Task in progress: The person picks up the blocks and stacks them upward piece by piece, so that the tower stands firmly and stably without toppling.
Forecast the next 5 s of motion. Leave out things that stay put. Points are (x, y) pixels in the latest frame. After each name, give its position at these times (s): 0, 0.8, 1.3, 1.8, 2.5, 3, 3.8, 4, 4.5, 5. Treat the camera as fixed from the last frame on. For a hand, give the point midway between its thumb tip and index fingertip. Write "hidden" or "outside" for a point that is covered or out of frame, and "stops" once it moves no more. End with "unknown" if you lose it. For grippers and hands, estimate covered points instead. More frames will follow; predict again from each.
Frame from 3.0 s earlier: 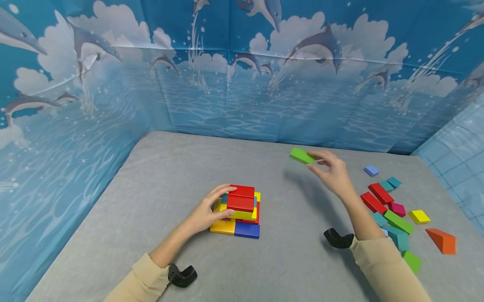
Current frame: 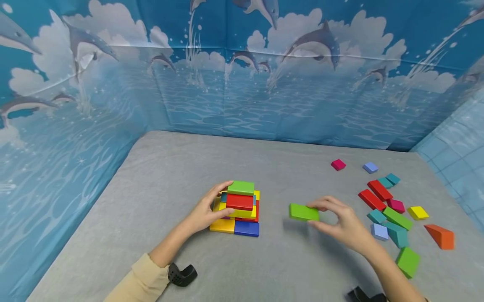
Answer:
green rectangular block: (304, 212) (242, 201) stops
red rectangular block: (372, 200) (372, 200) (372, 200) (372, 200) (372, 200) (371, 199) (315, 174) (280, 174) (245, 183) (241, 184)
right hand: (317, 216) (254, 205) (250, 203) (253, 196) (309, 178) (377, 197) (324, 176) (292, 177) (254, 185) (250, 186)

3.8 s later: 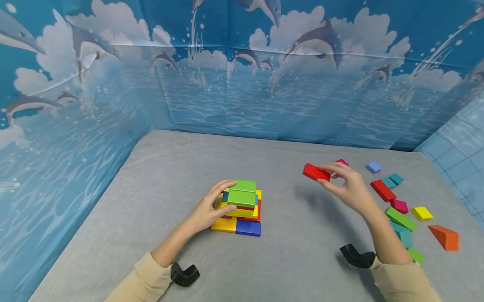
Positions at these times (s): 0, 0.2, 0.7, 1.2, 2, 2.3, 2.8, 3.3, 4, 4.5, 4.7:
red rectangular block: (317, 174) (282, 174) (247, 182) stops
red rectangular block: (383, 190) (383, 190) (383, 190) (383, 190) (383, 190) (383, 190) (382, 191) (349, 170) (249, 195) (243, 196) (243, 195)
right hand: (327, 175) (293, 176) (255, 184) (252, 185) (340, 170) (376, 179) (389, 193) (359, 173) (263, 200) (255, 202) (253, 201)

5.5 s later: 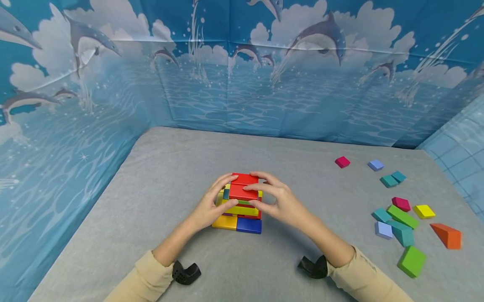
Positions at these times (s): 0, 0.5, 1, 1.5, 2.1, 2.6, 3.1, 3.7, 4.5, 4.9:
magenta square block: (343, 162) (343, 162) (343, 162) (342, 162) (292, 150) (243, 175) (239, 176) stops

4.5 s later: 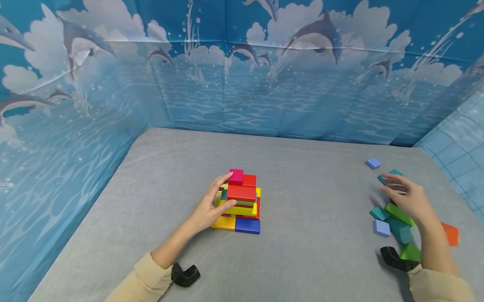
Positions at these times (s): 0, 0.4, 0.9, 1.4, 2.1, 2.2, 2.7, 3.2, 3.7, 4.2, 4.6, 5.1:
magenta square block: (398, 200) (399, 200) (387, 195) (382, 186) (272, 176) (262, 177) (250, 177) stops
right hand: (388, 180) (405, 198) (395, 194) (389, 187) (283, 178) (272, 179) (257, 178) (257, 178) (258, 176) (345, 149) (393, 171) (388, 178)

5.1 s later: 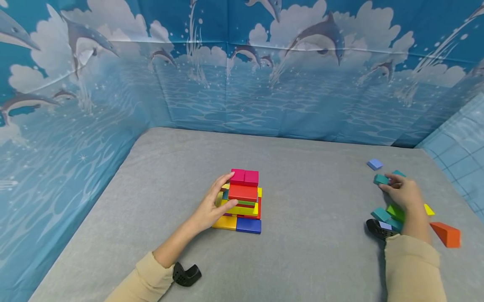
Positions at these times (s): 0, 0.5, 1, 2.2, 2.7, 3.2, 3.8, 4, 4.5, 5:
teal square block: (381, 180) (343, 160) (260, 176) (235, 190) stops
right hand: (389, 180) (351, 160) (270, 178) (244, 194) (244, 191) (256, 182) (266, 176) (314, 153) (403, 167) (405, 176)

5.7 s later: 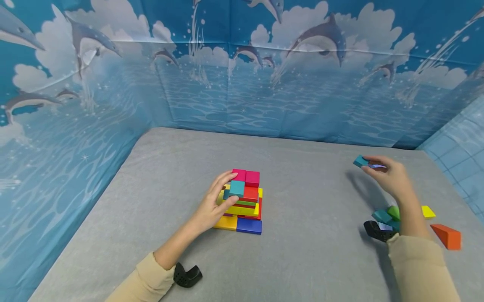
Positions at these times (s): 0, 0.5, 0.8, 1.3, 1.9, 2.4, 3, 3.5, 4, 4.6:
teal square block: (361, 162) (271, 185) (257, 188) (252, 190) stops
light blue square block: (376, 166) (376, 166) (376, 166) (376, 166) (376, 166) (376, 166) (376, 166) (376, 166) (368, 167) (360, 168)
right hand: (370, 161) (284, 187) (268, 192) (262, 195) (261, 195) (261, 195) (323, 151) (379, 163) (376, 165) (365, 166)

